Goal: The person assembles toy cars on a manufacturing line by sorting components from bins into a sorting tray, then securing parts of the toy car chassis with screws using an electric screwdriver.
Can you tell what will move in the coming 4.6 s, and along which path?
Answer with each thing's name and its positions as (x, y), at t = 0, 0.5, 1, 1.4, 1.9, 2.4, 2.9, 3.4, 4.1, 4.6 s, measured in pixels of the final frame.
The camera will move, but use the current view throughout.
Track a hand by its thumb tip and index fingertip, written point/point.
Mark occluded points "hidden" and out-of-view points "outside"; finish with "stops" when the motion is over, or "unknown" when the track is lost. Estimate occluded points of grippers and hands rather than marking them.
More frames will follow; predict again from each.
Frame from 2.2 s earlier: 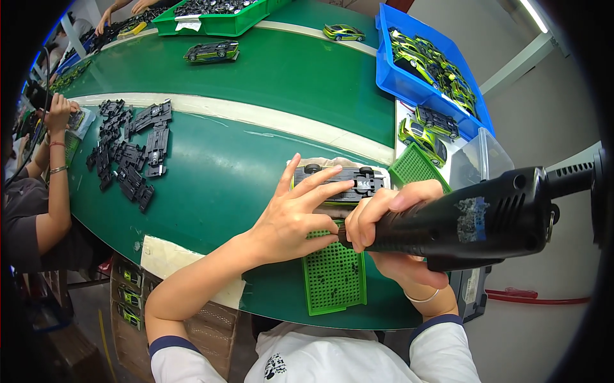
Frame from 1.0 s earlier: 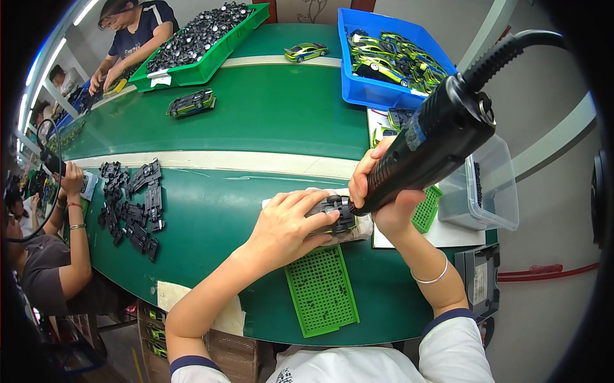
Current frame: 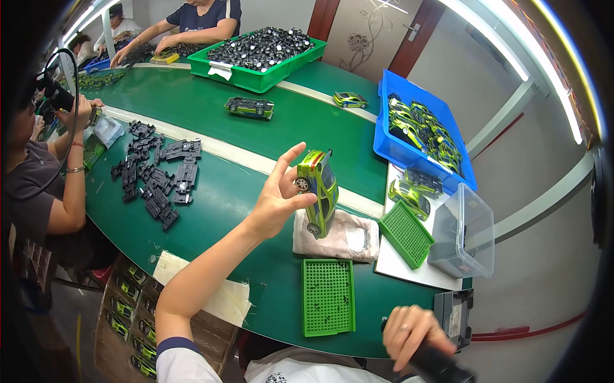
black electric screwdriver: (432, 362) (396, 349) stops
lime green toy car: (318, 192) (336, 206) (342, 203) (328, 187) (335, 199) (333, 199) (328, 203) (322, 208) stops
left hand: (318, 201)/(305, 146) (331, 231)/(328, 172) (333, 237)/(308, 175) (323, 222)/(297, 168) (327, 218)/(307, 160) (324, 233)/(317, 222) (321, 241)/(306, 231) (322, 242)/(308, 234) (316, 244)/(306, 233) (310, 242)/(303, 238)
right hand: (463, 349)/(399, 364) (375, 356)/(356, 333) (346, 245)/(357, 220) (336, 237)/(342, 218) (343, 234)/(350, 232) (331, 230)/(341, 229) (325, 239)/(331, 234) (324, 241)/(327, 240) (325, 241)/(327, 238) (320, 246)/(332, 240)

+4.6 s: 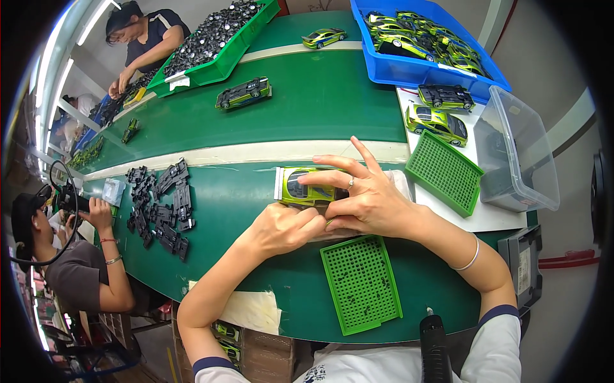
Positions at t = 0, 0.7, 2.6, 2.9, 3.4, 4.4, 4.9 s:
left hand: (320, 225)/(308, 226) (320, 224)/(307, 225) (317, 209)/(297, 172) (318, 210)/(298, 171) (317, 212)/(300, 161) (320, 208)/(285, 152) (315, 197)/(270, 150)
right hand: (331, 229)/(342, 217) (332, 226)/(341, 217) (333, 211)/(326, 158) (333, 213)/(324, 160) (335, 211)/(324, 156) (332, 219)/(346, 202) (332, 190)/(357, 188)

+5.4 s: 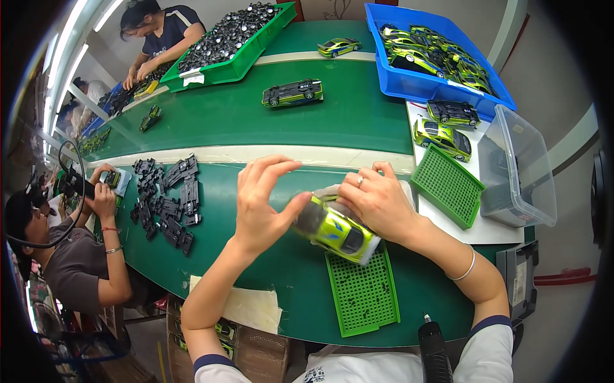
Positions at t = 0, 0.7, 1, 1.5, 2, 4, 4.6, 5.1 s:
lime green toy car: (336, 231) (336, 241) (335, 241) (334, 242) (335, 240) (238, 131) (339, 129) (209, 131)
left hand: (311, 196)/(298, 164) (325, 215)/(324, 208) (323, 213)/(322, 207) (322, 213)/(321, 208) (326, 249)/(331, 192) (228, 145)/(233, 102) (333, 145)/(344, 99) (203, 123)/(192, 116)
right hand: (341, 199)/(351, 194) (338, 213)/(342, 204) (342, 209)/(335, 205) (341, 209)/(346, 206) (341, 210)/(340, 201) (356, 182)/(351, 183) (358, 183)/(352, 185) (357, 185)/(352, 188)

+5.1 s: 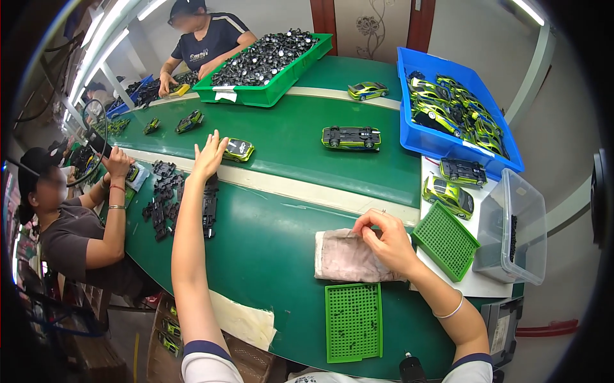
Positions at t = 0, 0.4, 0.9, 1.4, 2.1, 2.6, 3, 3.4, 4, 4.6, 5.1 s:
black electric screwdriver: (412, 371) (412, 371) (412, 371) (412, 371) (412, 371) (402, 364) (418, 373) (483, 366) (486, 331) (487, 343) (528, 348)
lime green toy car: (233, 149) (333, 168) (292, 160) (131, 297) (223, 284) hidden hidden hidden hidden hidden hidden
lime green toy car: (350, 139) (350, 139) (350, 139) (350, 139) (350, 139) (350, 139) (370, 151) (360, 149) (312, 229) (333, 243) (360, 271)
left hand: (229, 141)/(220, 131) (332, 153)/(326, 110) (283, 177)/(285, 132) (141, 307)/(121, 304) (236, 281)/(220, 289) (163, 268)/(158, 263) (366, 162)/(362, 139) (363, 155)/(357, 144) (303, 192)/(351, 194) (322, 208)/(345, 207) (356, 263)/(358, 240)
right hand: (364, 229)/(360, 231) (367, 228)/(362, 229) (366, 232)/(360, 233) (379, 215)/(378, 219) outside outside outside (492, 380)/(491, 373) (483, 358)/(467, 334) (470, 377)/(492, 321) unknown

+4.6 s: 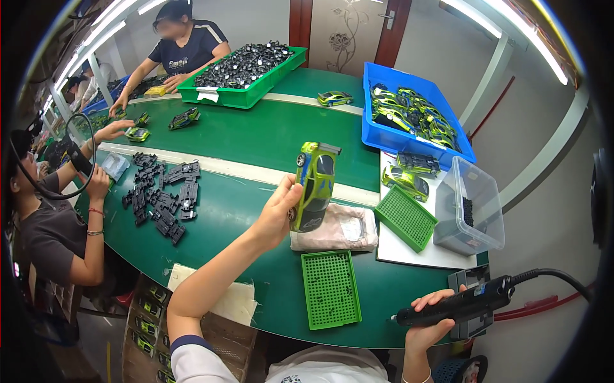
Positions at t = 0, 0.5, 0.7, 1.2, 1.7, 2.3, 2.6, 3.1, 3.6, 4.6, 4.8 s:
black electric screwdriver: (460, 304) (502, 287) (498, 263) (410, 229) (411, 227) (436, 221) (433, 209) (354, 149) (349, 147) (402, 227) (399, 227)
lime green toy car: (314, 187) (333, 221) (334, 223) (336, 222) (336, 221) (334, 221) (333, 219) (319, 227) (318, 227) (326, 223) (326, 222)
left hand: (297, 182)/(315, 185) (326, 237)/(327, 214) (327, 239)/(327, 204) (329, 239)/(326, 203) (331, 240)/(330, 209) (335, 258)/(329, 252) (332, 253)/(329, 247) (306, 245)/(310, 211) (306, 246)/(311, 216) (307, 247)/(314, 205) (306, 248)/(315, 203)
right hand: (453, 324)/(460, 281) (509, 327)/(506, 244) (512, 308)/(494, 207) (406, 270)/(365, 211) (406, 270)/(367, 206) (448, 270)/(404, 188) (438, 263)/(392, 178) (328, 189)/(307, 150) (316, 186)/(300, 157) (397, 266)/(350, 212) (393, 267)/(346, 213)

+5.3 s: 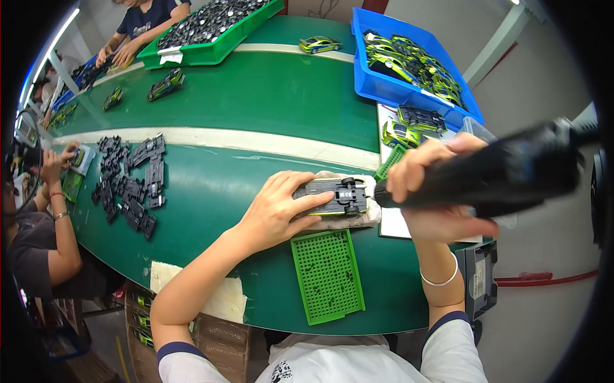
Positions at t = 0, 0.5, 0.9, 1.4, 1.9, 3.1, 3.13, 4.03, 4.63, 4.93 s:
black electric screwdriver: (485, 174) (458, 140) (447, 136) (441, 133) (443, 133) (447, 135) (447, 135) (439, 126) (520, 167) (543, 191)
lime green toy car: (330, 196) (326, 198) (328, 199) (321, 202) (319, 203) (320, 202) (319, 202) (328, 200) (327, 193) (285, 120)
left hand: (313, 219)/(330, 195) (311, 220)/(327, 195) (330, 194)/(333, 176) (344, 187)/(340, 181) (340, 185)/(338, 180) (344, 183)/(339, 176) (344, 184)/(338, 178) (325, 226)/(345, 175) (302, 220)/(298, 171) (265, 136)/(259, 83)
right hand: (499, 251)/(449, 138) (472, 201)/(407, 128) (461, 195)/(397, 127) (447, 192)/(388, 127) (451, 193)/(389, 125) (451, 195)/(390, 128) (453, 196)/(390, 127) (450, 181)/(387, 130) (558, 240)/(531, 113) (580, 255)/(586, 174)

